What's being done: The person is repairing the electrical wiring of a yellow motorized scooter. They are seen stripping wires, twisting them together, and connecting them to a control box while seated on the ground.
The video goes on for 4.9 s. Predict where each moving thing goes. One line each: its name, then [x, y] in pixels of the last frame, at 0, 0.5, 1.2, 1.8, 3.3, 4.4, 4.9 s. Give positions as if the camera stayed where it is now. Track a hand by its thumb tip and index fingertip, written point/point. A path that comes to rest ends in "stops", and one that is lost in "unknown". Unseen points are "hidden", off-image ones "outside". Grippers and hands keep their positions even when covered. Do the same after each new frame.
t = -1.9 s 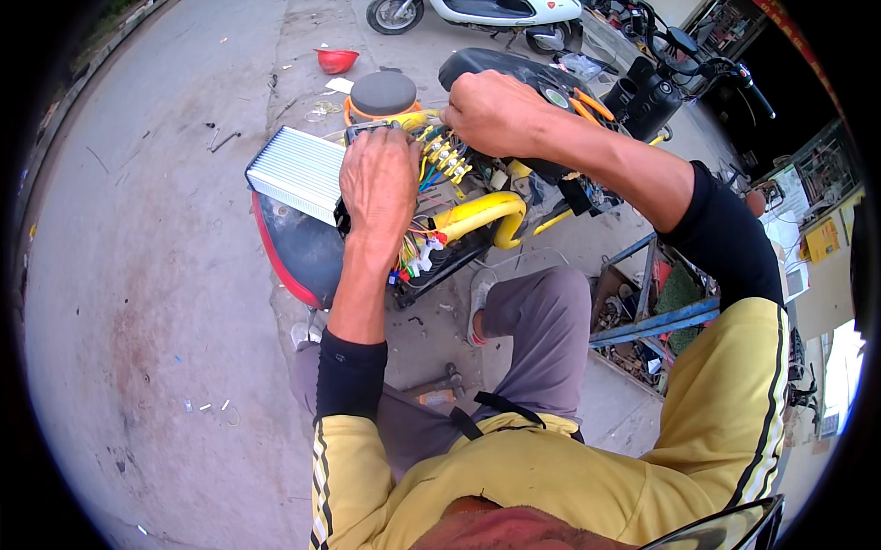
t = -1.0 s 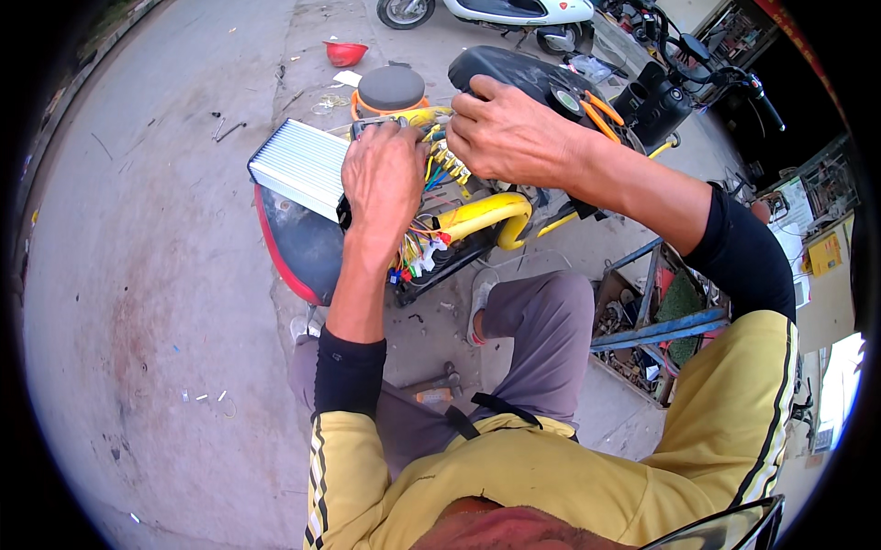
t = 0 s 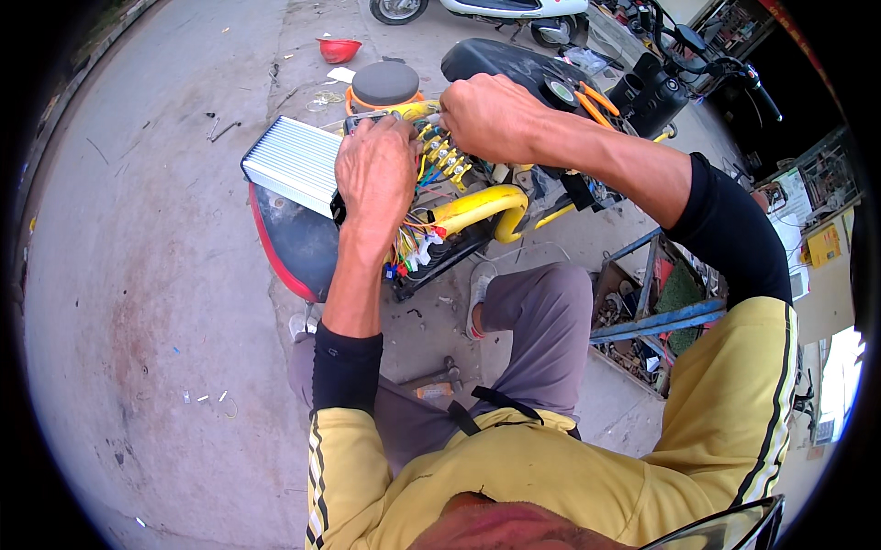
blue-handled screwdriver: [432, 118] [449, 113] [605, 220] hidden [554, 187] stops
multicolored controller wire bundle with connectors: [416, 242] [416, 242] [416, 242] [416, 242] [420, 235] [395, 238] [395, 234]
left hand: [414, 144]/[409, 139] [419, 142]/[410, 129] outside [579, 539]/[576, 531] [407, 225]/[391, 214] [414, 269]/[386, 247] [412, 261]/[404, 238]
right hand: [451, 121]/[466, 122] [458, 101]/[476, 102] [597, 234]/[594, 228] [549, 194]/[553, 184] [501, 260]/[502, 253] [455, 261]/[452, 245] [437, 247]/[437, 235]

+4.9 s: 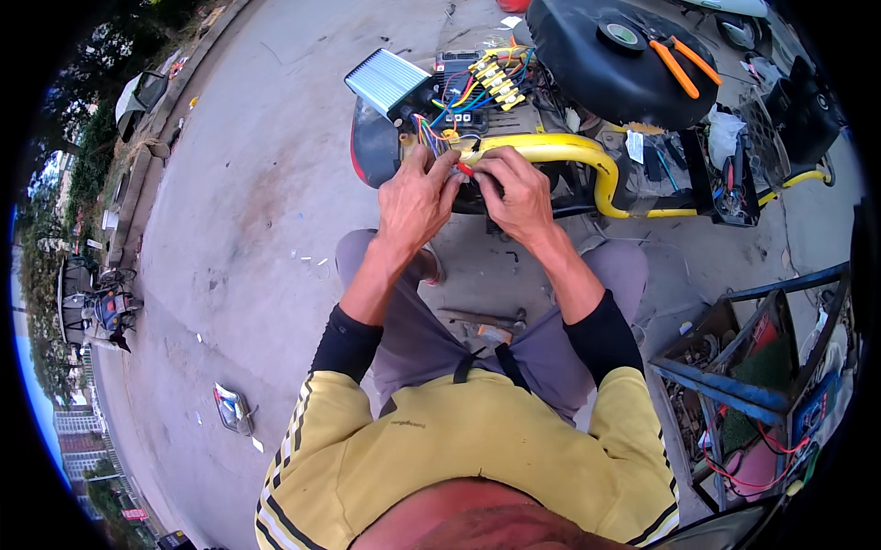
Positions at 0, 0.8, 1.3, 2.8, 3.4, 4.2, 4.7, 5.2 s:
left hand: [459, 178]/[455, 155] [443, 168]/[440, 160] [446, 166]/[441, 160] stops
right hand: [484, 171]/[484, 160] [468, 163]/[464, 148] stops

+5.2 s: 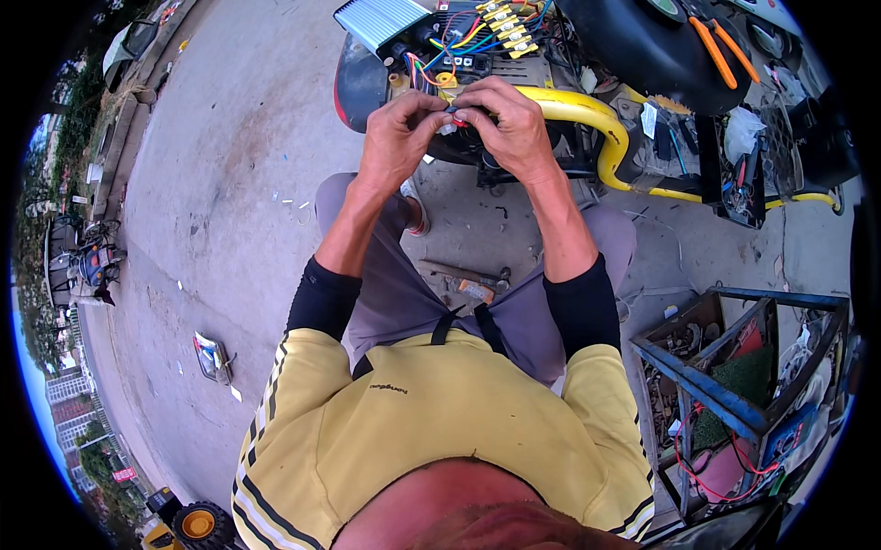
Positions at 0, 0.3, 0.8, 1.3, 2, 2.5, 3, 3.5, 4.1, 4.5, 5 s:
left hand: [445, 117]/[440, 109] [446, 117]/[441, 108] [446, 115]/[440, 108] [441, 116]/[438, 106] [442, 118]/[437, 110] [431, 124]/[428, 115] [453, 78]/[433, 59] [421, 66]/[418, 55] [407, 68]/[418, 60] [435, 71]/[430, 64] [425, 66]/[423, 70]

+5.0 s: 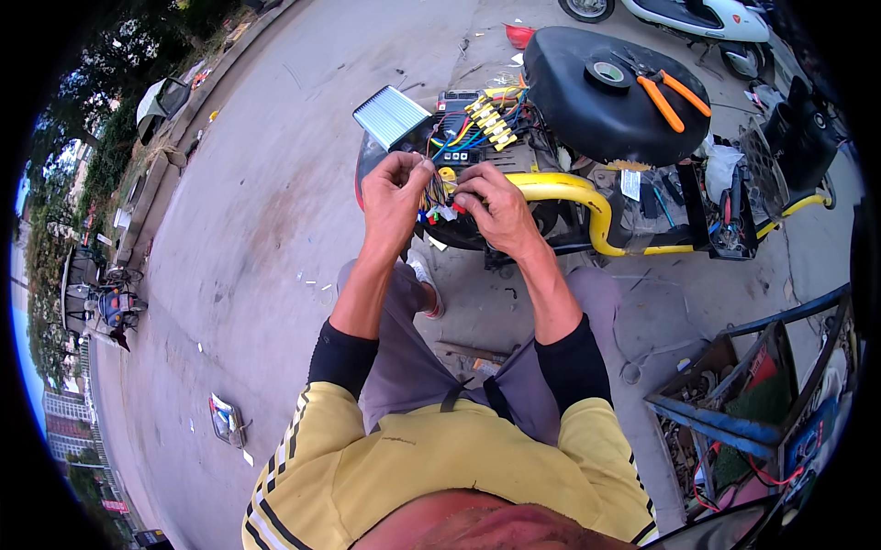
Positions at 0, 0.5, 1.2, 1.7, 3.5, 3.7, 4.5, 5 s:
left hand: [428, 162]/[427, 165] [419, 152]/[421, 156] [424, 116]/[432, 130] [443, 222]/[437, 208] [416, 186]/[424, 178] [422, 188]/[428, 178] [436, 199]/[434, 188] [442, 202]/[440, 191]
right hand: [463, 197]/[463, 192] [467, 193]/[465, 185] [465, 191]/[465, 183] [476, 182]/[472, 175] [461, 169]/[457, 164] [459, 179]/[457, 170] [461, 194]/[456, 187] [460, 196]/[457, 189]

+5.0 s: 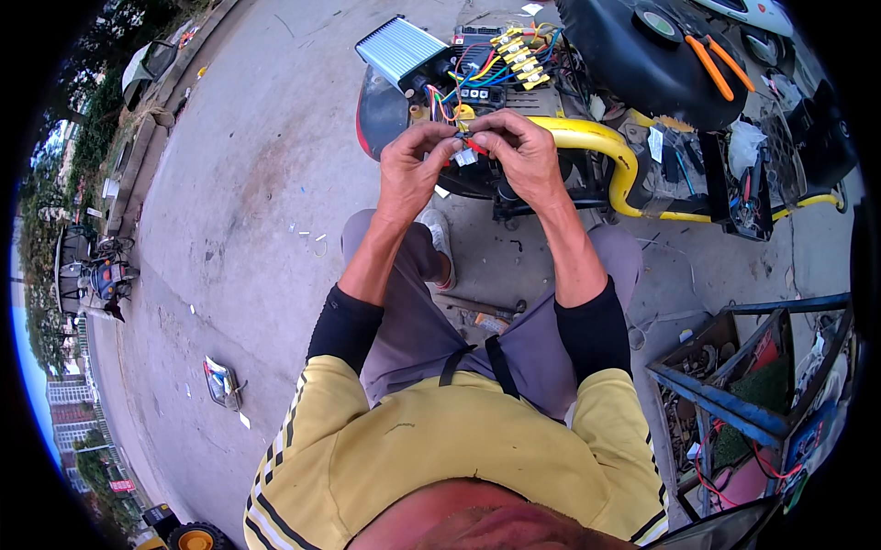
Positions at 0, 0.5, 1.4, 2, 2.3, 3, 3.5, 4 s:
right hand: [478, 138]/[475, 130] [478, 138]/[476, 129] [476, 140]/[474, 131] [475, 139]/[473, 129] [489, 129]/[493, 117] outside outside/[666, 549] outside/[662, 538]

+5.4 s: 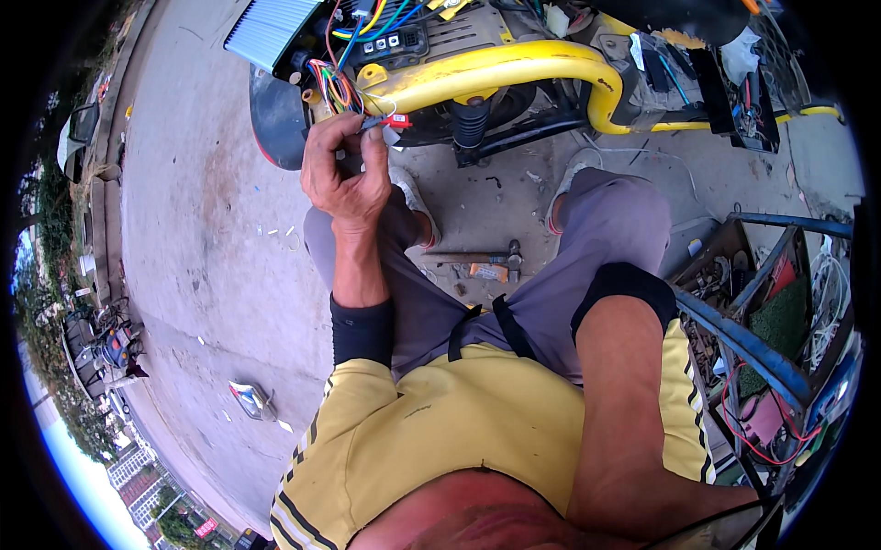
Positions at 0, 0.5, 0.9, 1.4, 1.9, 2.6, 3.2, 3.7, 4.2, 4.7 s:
multicolored controller wire bundle with connectors: [350, 98] [349, 96] [348, 100] [350, 101] [354, 99] [335, 104] [351, 104] [362, 108] [356, 115] [365, 110]
left hand: [373, 125]/[356, 120] [370, 129]/[352, 124] [363, 139]/[349, 132] [372, 137]/[353, 131] [378, 133]/[360, 130] [387, 129]/[369, 120] [367, 88]/[354, 74] [339, 81]/[333, 78] [340, 85]/[337, 85] [342, 98]/[334, 97]
right hand: outside outside outside outside outside/[652, 530] [366, 24]/outside [368, 59]/[362, 47] [366, 63]/[370, 51] [363, 66]/[368, 54] [384, 33]/[391, 25]

